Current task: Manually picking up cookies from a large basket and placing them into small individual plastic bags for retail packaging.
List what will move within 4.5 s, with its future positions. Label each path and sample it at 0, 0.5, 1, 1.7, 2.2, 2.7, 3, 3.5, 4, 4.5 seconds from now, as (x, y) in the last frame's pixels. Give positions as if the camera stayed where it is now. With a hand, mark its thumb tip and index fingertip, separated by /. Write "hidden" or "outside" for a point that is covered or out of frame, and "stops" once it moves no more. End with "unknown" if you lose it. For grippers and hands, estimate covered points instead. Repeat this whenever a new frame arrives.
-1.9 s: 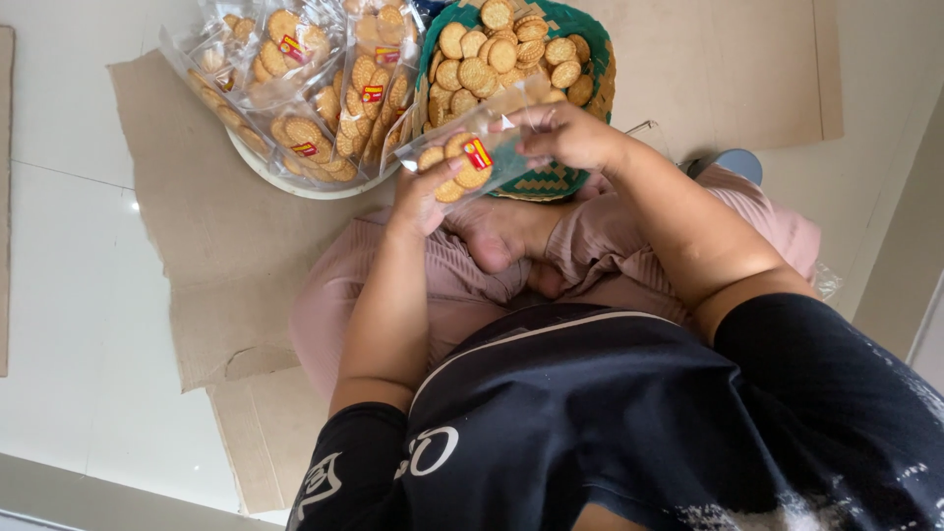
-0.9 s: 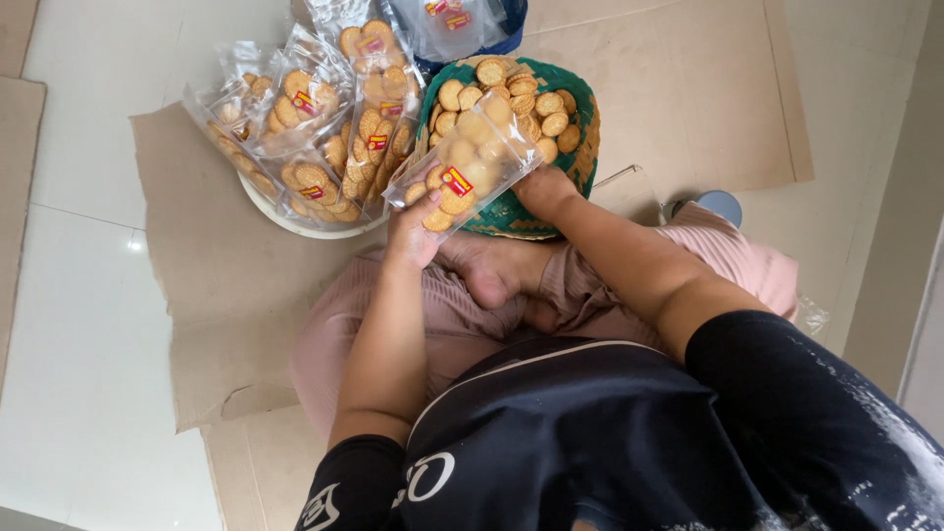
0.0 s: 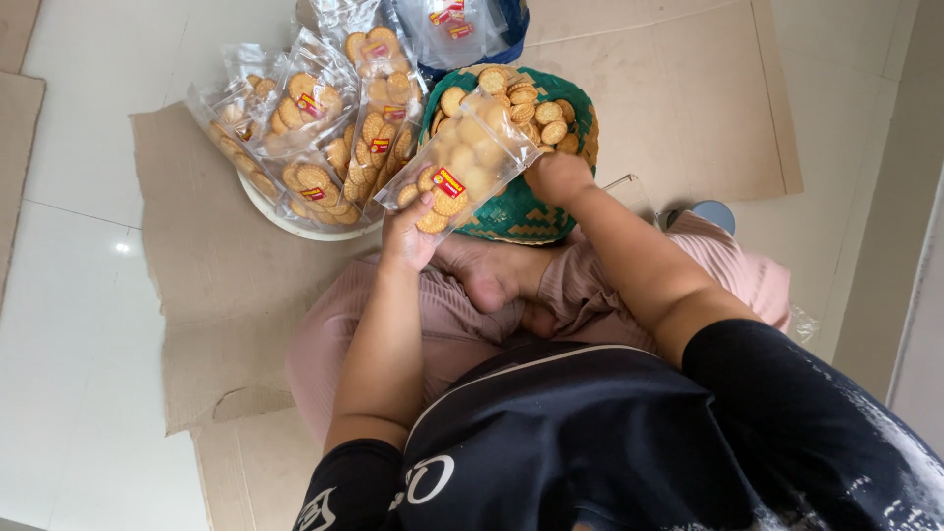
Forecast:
clear plastic cookie bag with red label: (459, 168) (459, 171) (465, 180) (471, 194) (473, 190) (453, 170) (459, 173) (465, 178) (470, 179) (477, 188)
round golden cookie: hidden (534, 118) (509, 141) (490, 190) (473, 180) (448, 169) (457, 172) (463, 176) (464, 178) (471, 185)
left hand: (430, 194)/(424, 164) (434, 199)/(432, 165) (438, 202)/(439, 167) (456, 207)/(452, 174) (457, 198)/(453, 174) (429, 191)/(426, 175) (435, 198)/(433, 177) (441, 197)/(437, 171) (442, 203)/(445, 171) (444, 210)/(447, 174)
right hand: (526, 176)/(547, 175) (557, 117)/(554, 103) (529, 140)/(532, 127) (516, 193)/(502, 181) (499, 179)/(497, 166) (489, 214)/(490, 195) (484, 208)/(482, 191) (494, 194)/(483, 175) (562, 144)/(563, 126) (557, 151)/(560, 139)

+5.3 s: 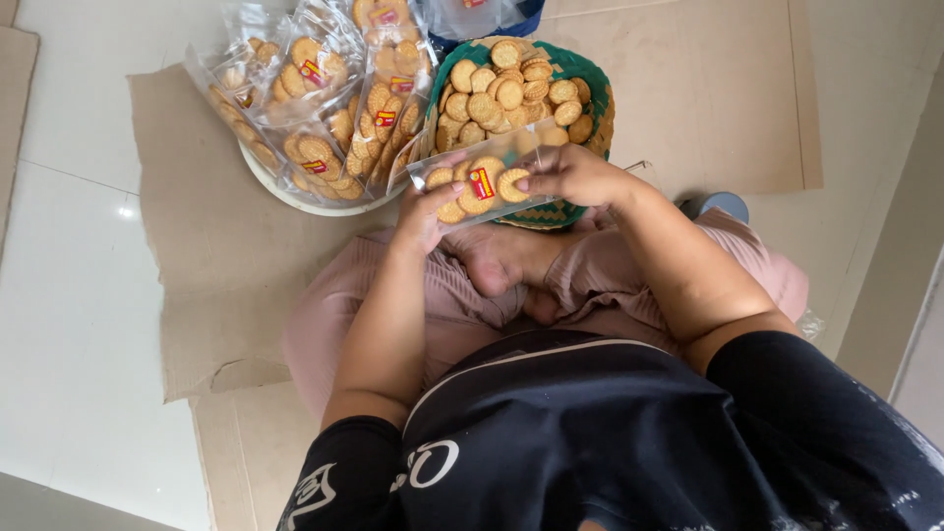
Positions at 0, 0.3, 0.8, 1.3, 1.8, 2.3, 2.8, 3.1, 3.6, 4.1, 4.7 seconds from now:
clear plastic cookie bag with red label: (487, 178) (489, 173) (490, 180) (502, 186) (522, 221) (519, 207) (519, 208) (519, 216) (520, 227) (492, 184) (479, 181)
round golden cookie: (487, 171) (482, 163) (488, 167) (495, 175) (509, 215) (510, 200) (509, 203) (508, 208) (508, 215) hidden hidden
round golden cookie: (513, 184) (514, 175) (509, 186) (524, 185) (536, 217) (531, 209) (535, 206) (534, 214) (535, 221) (503, 173) (489, 169)
left hand: (466, 187)/(458, 153) (475, 192)/(462, 156) (480, 189)/(461, 163) (447, 176)/(466, 174) (519, 252)/(511, 227) (513, 233)/(510, 207) (514, 234)/(516, 206) (520, 237)/(521, 206) (530, 228)/(526, 213) (494, 178)/(493, 167) (482, 176)/(475, 172)
right hand: (515, 191)/(524, 190) (521, 172)/(511, 152) (518, 177)/(514, 175) (530, 177)/(525, 167) (541, 212)/(537, 203) (541, 201)/(547, 182) (541, 196)/(547, 187) (538, 207)/(535, 199) (535, 213)/(546, 204) (563, 111)/(560, 105) (548, 143)/(556, 101)

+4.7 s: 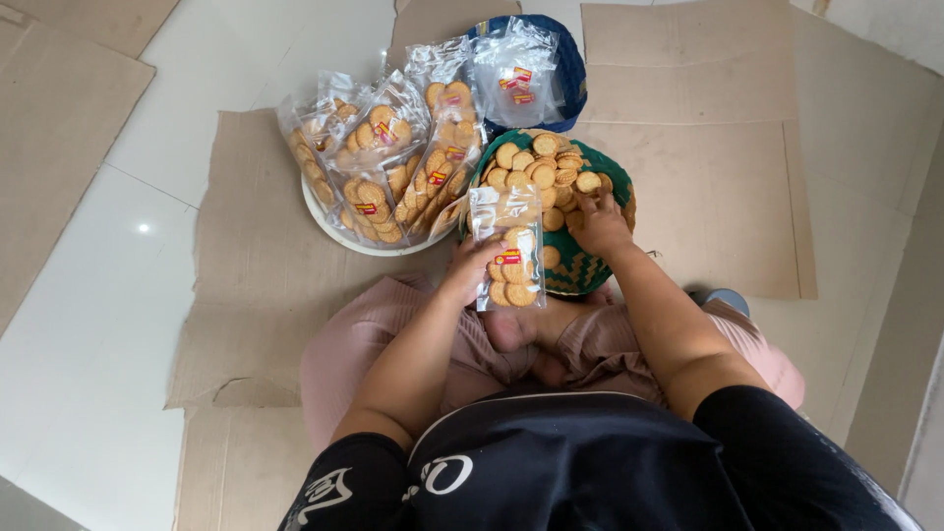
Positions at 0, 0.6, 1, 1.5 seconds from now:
left hand: (511, 244)/(505, 240) (519, 241)/(512, 241) (514, 249)/(509, 243) (520, 261)/(520, 235)
right hand: (570, 228)/(582, 195) (584, 238)/(585, 236) (582, 241)/(584, 252) (586, 211)/(582, 196)

